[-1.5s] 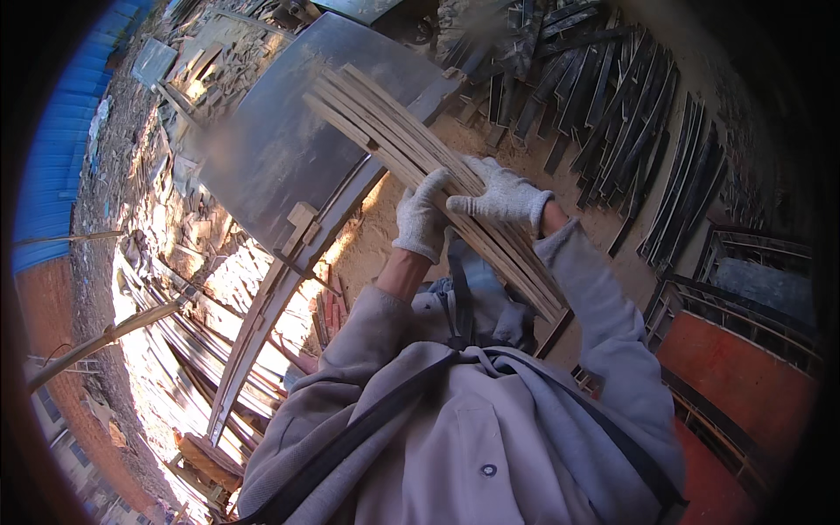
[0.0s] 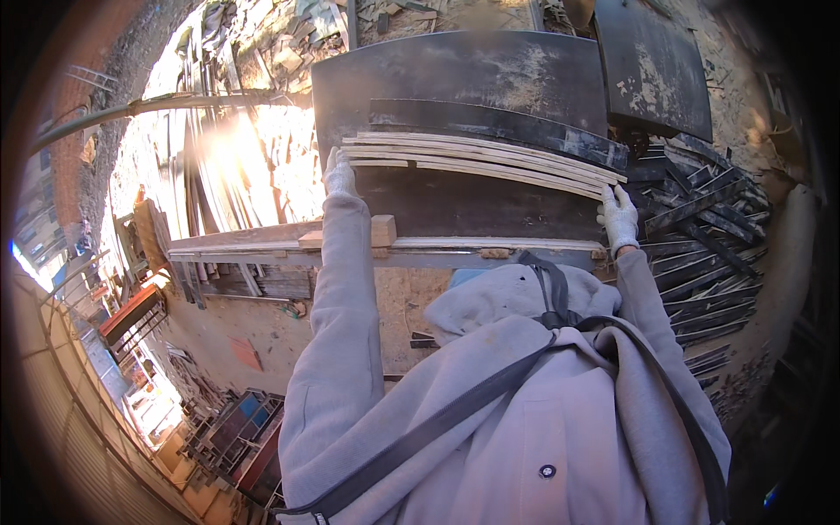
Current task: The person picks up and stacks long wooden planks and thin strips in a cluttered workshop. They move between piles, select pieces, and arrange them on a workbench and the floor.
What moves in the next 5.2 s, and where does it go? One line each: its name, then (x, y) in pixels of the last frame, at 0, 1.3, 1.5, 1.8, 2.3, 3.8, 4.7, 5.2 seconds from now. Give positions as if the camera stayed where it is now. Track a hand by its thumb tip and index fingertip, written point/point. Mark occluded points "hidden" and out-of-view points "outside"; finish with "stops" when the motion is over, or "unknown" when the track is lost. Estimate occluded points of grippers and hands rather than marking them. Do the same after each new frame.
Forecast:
black plank with white scuffs: hidden (525, 219) (524, 230) (519, 228) (508, 230) (520, 220) (506, 222) (500, 217)
left hand: (342, 149)/(338, 150) (498, 228)/(484, 194) (494, 230)/(487, 201) (476, 230)/(474, 211) (477, 229)/(473, 214) (421, 232)/(396, 190) (361, 198)/(412, 164) (339, 179)/(367, 169)
right hand: (603, 187)/(608, 187) (629, 227)/(635, 214) (622, 232)/(628, 219) (617, 229)/(628, 220) (617, 223)/(625, 222) (669, 240)/(678, 238) (657, 234)/(648, 241) (646, 232)/(639, 242)

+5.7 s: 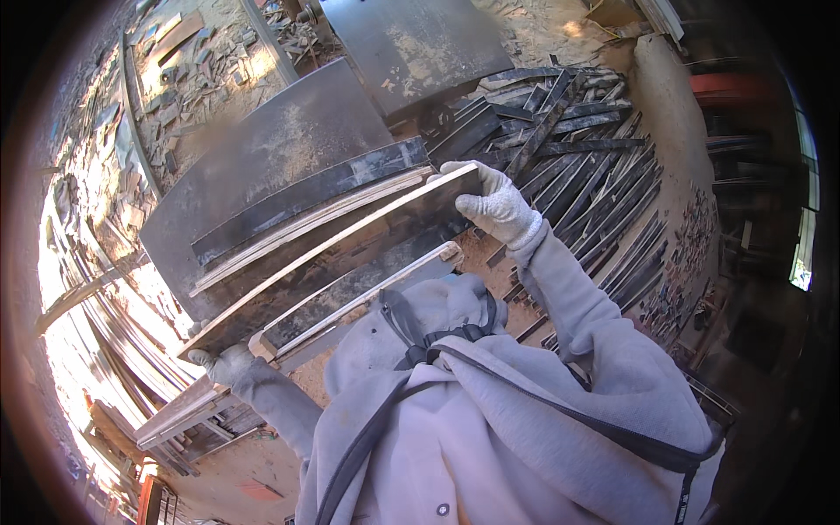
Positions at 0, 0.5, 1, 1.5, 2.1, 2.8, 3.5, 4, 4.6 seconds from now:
black plank with white scuffs: (335, 260) (325, 228) (303, 241) (287, 211) (253, 156) (261, 125) (247, 104) (217, 87) (361, 183)
left hand: (189, 352)/(191, 332) (188, 329)/(185, 314) (194, 327)/(203, 323) (183, 319)/(194, 310) (185, 212)/(192, 210) (224, 178)/(209, 147) (207, 157)/(194, 128) (182, 122)/(173, 95) (339, 208)/(327, 166)
right hand: (459, 203)/(443, 168) (440, 186)/(424, 142) (398, 196)/(393, 151) (392, 137)/(399, 145) (294, 142)/(277, 94) (281, 126)/(285, 89) (262, 102)/(276, 72) (250, 81)/(260, 51) (485, 118)/(478, 111)

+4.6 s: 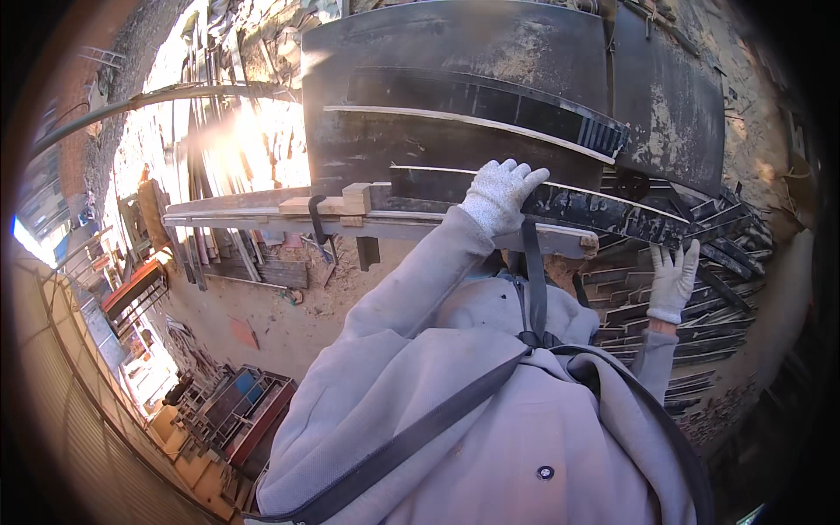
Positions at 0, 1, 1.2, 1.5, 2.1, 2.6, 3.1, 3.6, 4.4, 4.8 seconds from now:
black plank with white scuffs: (558, 203) (508, 207) (497, 204) (496, 205) (524, 193) (533, 181) (547, 180) (519, 185) (544, 201) (517, 238)
black plank with a hole: (472, 125) (472, 125) (472, 125) (448, 116) (452, 130) stops
scuffed black offcut: hidden hidden hidden hidden hidden hidden (648, 210) (652, 162) (675, 320) hidden
left hand: (527, 210)/(544, 170) (476, 203)/(478, 180) (476, 202)/(477, 185) (479, 200)/(478, 186) (485, 179)/(485, 164) (488, 163)/(486, 148) (494, 154)/(490, 139) (489, 169)/(487, 154) (483, 186)/(474, 168) (485, 229)/(485, 216)
right hand: (680, 240)/(676, 222) (610, 215)/(622, 208) (592, 185)/(631, 141) (579, 140)/(570, 104) (554, 226)/(555, 196) (559, 198)/(561, 171) (558, 194)/(564, 169) (656, 182)/(671, 167) (668, 340)/(679, 338) (711, 378)/(712, 380)

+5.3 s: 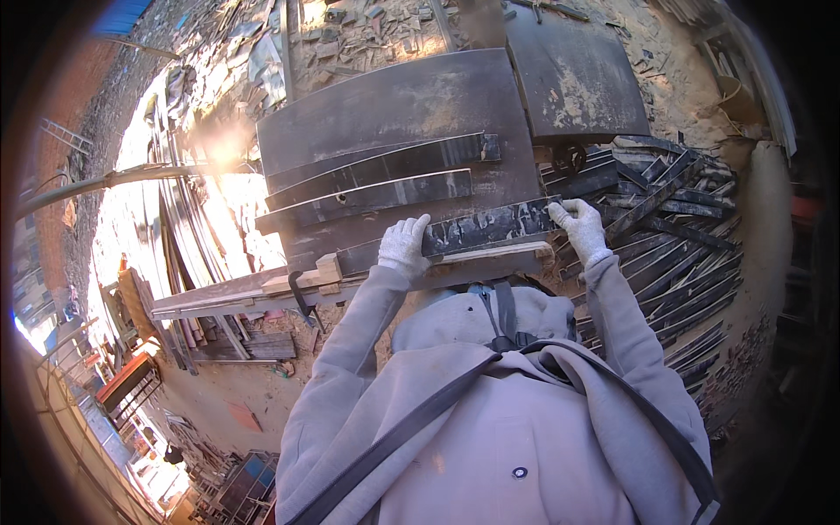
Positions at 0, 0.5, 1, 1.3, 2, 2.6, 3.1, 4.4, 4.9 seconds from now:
black plank with white scuffs: (449, 236) (359, 104) stops
black plank with a hole: (365, 201) (362, 199) (364, 203) (387, 180) (404, 178) (451, 238) (446, 240) (466, 222) (465, 208)
long black plank: (370, 173) (370, 173) (370, 173) (374, 164) (407, 175) hidden hidden hidden hidden
left hand: (431, 255)/(428, 214) (365, 121)/(359, 91) (270, 223)/(270, 231) (295, 202)/(281, 201) (367, 195)/(371, 171) (443, 244)/(431, 226) (419, 247)/(409, 230) (451, 232)/(443, 214) (450, 221)/(441, 206)
right hand: (550, 205)/(558, 206) (472, 193)/(475, 150) (458, 185)/(441, 157) (479, 174)/(460, 137) (534, 176)/(522, 150) (578, 226)/(564, 202) (558, 236)/(545, 212) (576, 219)/(572, 190) (571, 210)/(572, 184)

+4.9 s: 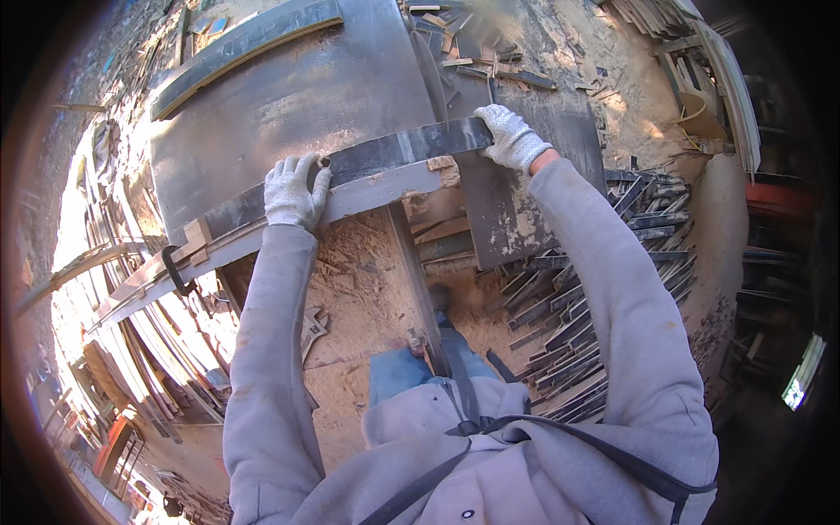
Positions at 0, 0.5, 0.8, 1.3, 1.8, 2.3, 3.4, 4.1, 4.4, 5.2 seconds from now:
black plank with a hole: (348, 164) (324, 158) (336, 158) (386, 219) (366, 233) (334, 219) (337, 213) (264, 115) (269, 91) hidden
small black offcut: hidden (474, 137) (562, 189) (583, 285) hidden hidden hidden hidden hidden hidden
small black offcut: hidden (471, 151) (551, 206) (575, 162) (575, 162) (453, 14) hidden hidden hidden hidden
left hand: (325, 172)/(315, 157) (320, 157)/(310, 143) (324, 164)/(314, 151) (358, 225)/(347, 202) (350, 244)/(341, 225) (340, 240)/(331, 214) (352, 233)/(337, 202) (273, 142)/(273, 107) (265, 121)/(254, 69) (365, 380)/(365, 372)
right hand: (480, 150)/(473, 116) (484, 160)/(493, 124) (554, 209)/(544, 205) (583, 313)/(605, 276) (744, 345)/(748, 357) (462, 58)/(464, 36) (467, 152)/(477, 164) (457, 196)/(476, 194) (450, 371)/(462, 375) (336, 456)/(341, 464)

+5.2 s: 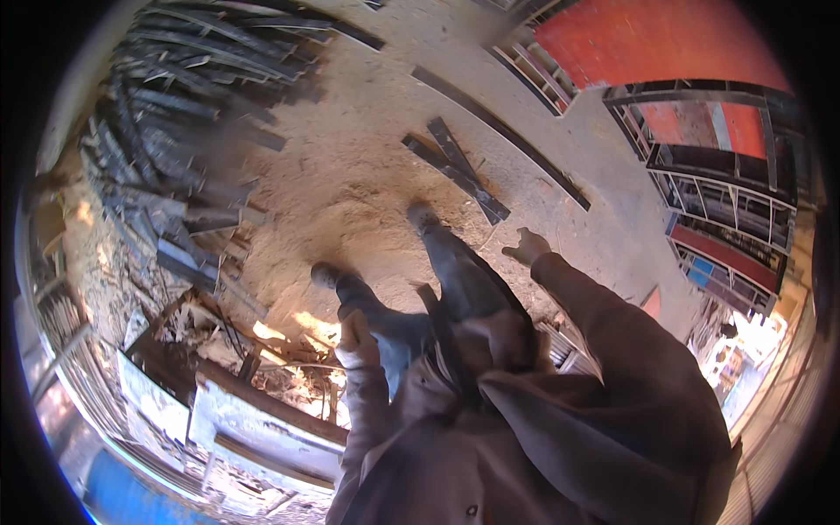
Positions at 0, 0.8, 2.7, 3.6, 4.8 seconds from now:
bundle of black planks: (455, 171) (444, 165) (219, 403) (229, 438) (246, 382)
left hand: (356, 319)/(354, 315) (383, 296)/(382, 291) (202, 436)/(196, 416) (253, 472)/(239, 448) (252, 417)/(255, 423)
right hand: (500, 253)/(517, 233) (463, 199)/(479, 178) (221, 426)/(216, 364) (207, 419)/(208, 402) (200, 361)/(209, 387)

